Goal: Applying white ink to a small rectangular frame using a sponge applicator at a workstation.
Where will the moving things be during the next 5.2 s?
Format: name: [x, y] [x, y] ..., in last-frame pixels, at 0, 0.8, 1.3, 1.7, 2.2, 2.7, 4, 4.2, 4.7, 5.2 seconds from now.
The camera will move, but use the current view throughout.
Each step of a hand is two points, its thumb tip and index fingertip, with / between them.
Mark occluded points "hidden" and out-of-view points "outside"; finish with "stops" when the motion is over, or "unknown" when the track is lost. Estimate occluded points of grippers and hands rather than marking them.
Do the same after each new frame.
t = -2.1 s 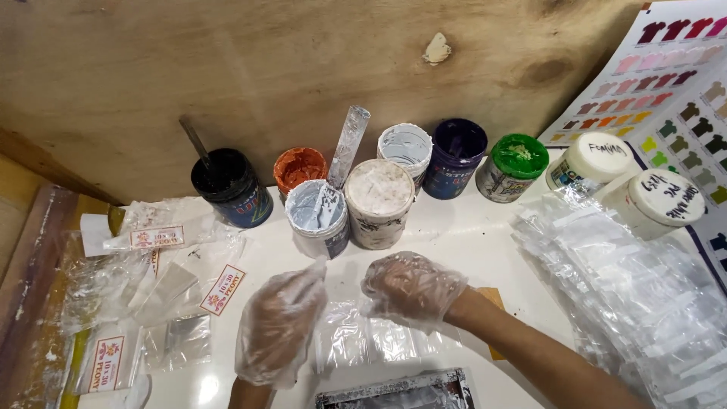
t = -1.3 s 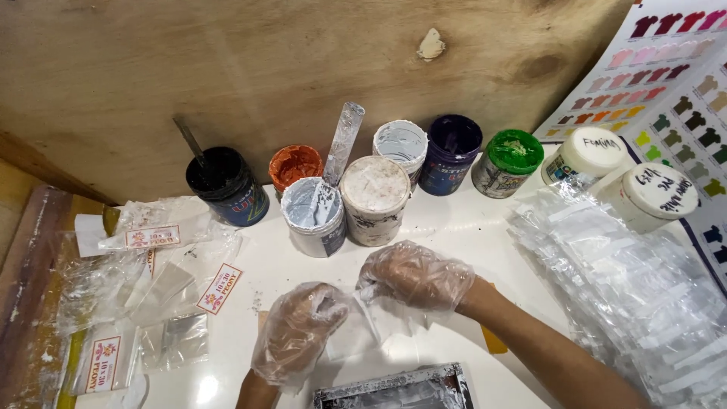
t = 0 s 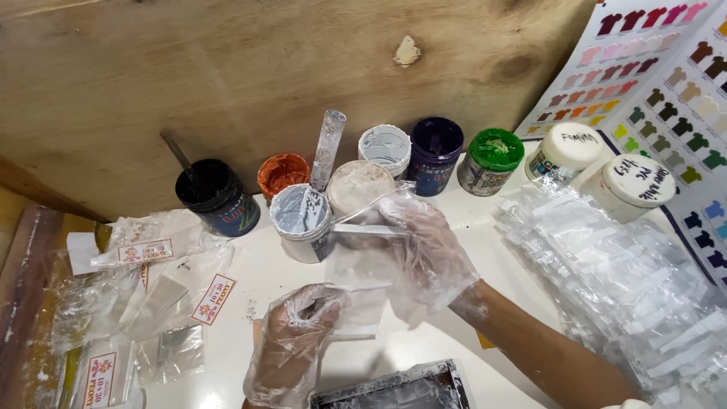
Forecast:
clear plastic sheet with white printed stripes: [361, 267] [692, 222] [671, 213] [620, 226] [641, 231] [636, 234] [611, 245] [611, 245] hidden hidden
left hand: [336, 306]/[340, 293] [660, 280]/[636, 264] [655, 286]/[630, 279] [624, 270]/[577, 285] [634, 276]/[632, 291] [638, 300]/[589, 281] [570, 278]/[566, 298] [519, 250]/[509, 285] [508, 184]/[484, 151] [402, 217]/[396, 187]
right hand: [376, 250]/[354, 218] [654, 120]/[640, 119] [617, 146]/[604, 137] [566, 191]/[573, 175] [597, 165]/[599, 158] [585, 184]/[569, 174] [570, 187]/[599, 161] [573, 137]/[577, 149] [454, 173]/[453, 190] [365, 223]/[359, 229]

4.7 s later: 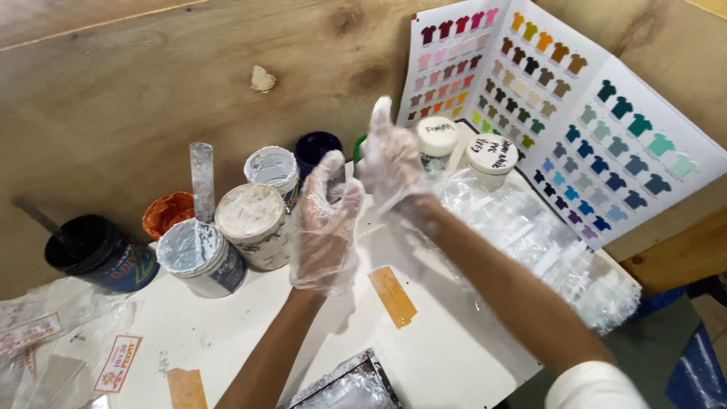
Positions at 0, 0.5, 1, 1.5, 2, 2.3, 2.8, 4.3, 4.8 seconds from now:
plain clear plastic sheet: hidden hidden hidden hidden [52, 392] [70, 381] [76, 377] [74, 353] [54, 371]
bunch of clear plastic bags: [45, 369] [45, 369] [45, 369] [45, 369] [7, 402] [21, 400] [38, 395] [31, 374] [2, 390]
left hand: [362, 184]/[344, 160] [271, 233]/[271, 206] [108, 319]/[112, 294] outside outside [49, 401]/outside [65, 398]/[33, 407] [32, 355]/[27, 355] [22, 384]/[12, 391]
right hand: [325, 183]/[333, 198] [240, 247]/[241, 254] [141, 301]/[144, 301] [149, 374]/[135, 361] [132, 339]/[105, 358] [97, 369]/[89, 360] [83, 347]/[82, 341] [112, 307]/[107, 305] [79, 398]/[55, 380]

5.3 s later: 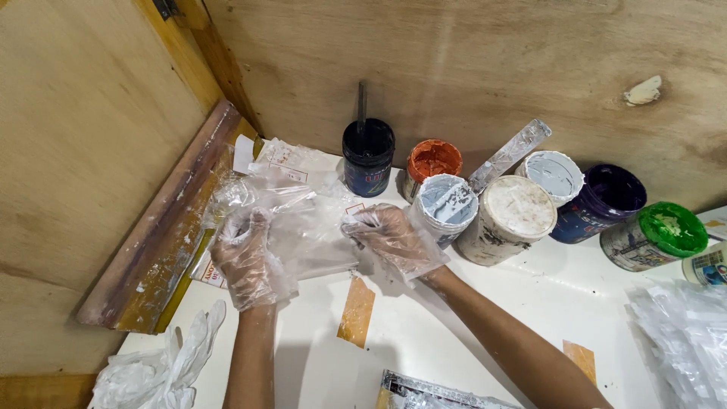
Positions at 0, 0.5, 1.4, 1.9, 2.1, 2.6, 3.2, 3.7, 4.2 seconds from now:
plain clear plastic sheet: [307, 233] [328, 231] [338, 230] [398, 220] [476, 209] [498, 221] [378, 249] [380, 256] [382, 261]
bunch of clear plastic bags: [284, 225] [299, 229] [285, 222] [280, 223] [260, 224] stops
left hand: [270, 210]/[262, 211] [314, 224]/[299, 222] [246, 219]/[238, 215] [268, 212]/[254, 218] [250, 214]/[239, 222] [245, 210]/[187, 187] [357, 292]/[327, 191] [332, 237]/[318, 221] [310, 226]/[314, 228]
right hand: [332, 238]/[331, 230] [346, 230]/[346, 213] [376, 203]/[384, 228] [437, 192]/[442, 199] [549, 223]/[537, 191] [524, 229]/[517, 178] [397, 213]/[403, 223] [370, 211]/[388, 233] [373, 236]/[375, 246]

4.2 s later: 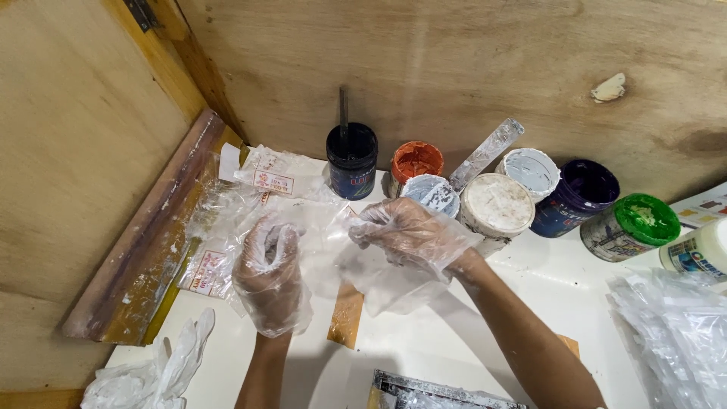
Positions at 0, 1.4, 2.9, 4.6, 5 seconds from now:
plain clear plastic sheet: [363, 259] [442, 319] [479, 324] [490, 327] [532, 340]
left hand: [292, 228]/[295, 230] [377, 260]/[372, 254] [392, 287]/[382, 292] [379, 302]/[366, 292] [356, 258]/[358, 245]
right hand: [355, 235]/[357, 245] [496, 318]/[489, 314] [540, 315]/[539, 318] [545, 317]/[551, 301] [567, 237]/[566, 258]

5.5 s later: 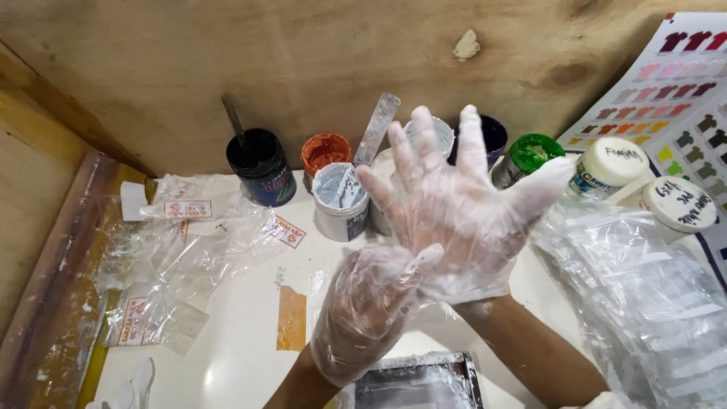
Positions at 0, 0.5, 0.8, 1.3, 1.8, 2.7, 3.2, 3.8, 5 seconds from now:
small rectangular screen printing frame: [409, 386] [409, 386] [409, 386] [409, 386] [409, 386] [409, 386] [409, 386] [390, 393] [379, 277]
small yellow ink applicator: [338, 400] [338, 400] [338, 400] [338, 400] [338, 400] [338, 400] [338, 400] [327, 366] [373, 175]
left hand: [409, 290]/[413, 257] [429, 295]/[441, 282] [419, 274]/[428, 262] [372, 249]/[333, 223] [346, 255]/[327, 217] [325, 243]/[348, 261] [302, 224]/[308, 244] [317, 235]/[300, 254] [300, 215]/[284, 187]
right hand: [563, 181]/[470, 105] [474, 118]/[465, 141] [479, 158]/[467, 147] [521, 127]/[417, 96] [454, 159]/[450, 197] [407, 212]/[365, 197] [364, 357]/[371, 365] [370, 319]/[384, 334] [439, 201]/[439, 217]

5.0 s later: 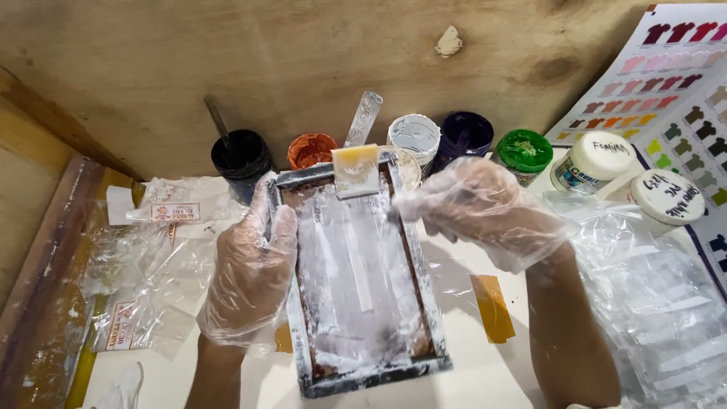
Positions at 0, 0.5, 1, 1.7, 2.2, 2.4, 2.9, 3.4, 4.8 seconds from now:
small rectangular screen printing frame: [358, 273] [344, 301] [223, 327] [215, 316] [237, 320] [242, 324] [229, 319] [225, 318] [288, 318]
small yellow ink applicator: [357, 172] [364, 201] [369, 166] [320, 260] [403, 240] [413, 249] [404, 242] [328, 297] [329, 262]
left hand: [282, 214]/[268, 185] [304, 233]/[292, 199] [149, 264]/[143, 288] [158, 274]/[166, 291] [160, 279]/[186, 279] [164, 282]/[188, 282] [145, 279]/[177, 279] [142, 288]/[170, 282] [259, 276]/[241, 275]
right hand: [423, 196]/[423, 213] [387, 177]/[387, 172] [384, 160]/[391, 178] [339, 239]/[337, 251] [417, 234]/[411, 235] [435, 240]/[424, 232] [429, 233]/[417, 226] [348, 299]/[329, 296] [342, 241]/[346, 254]

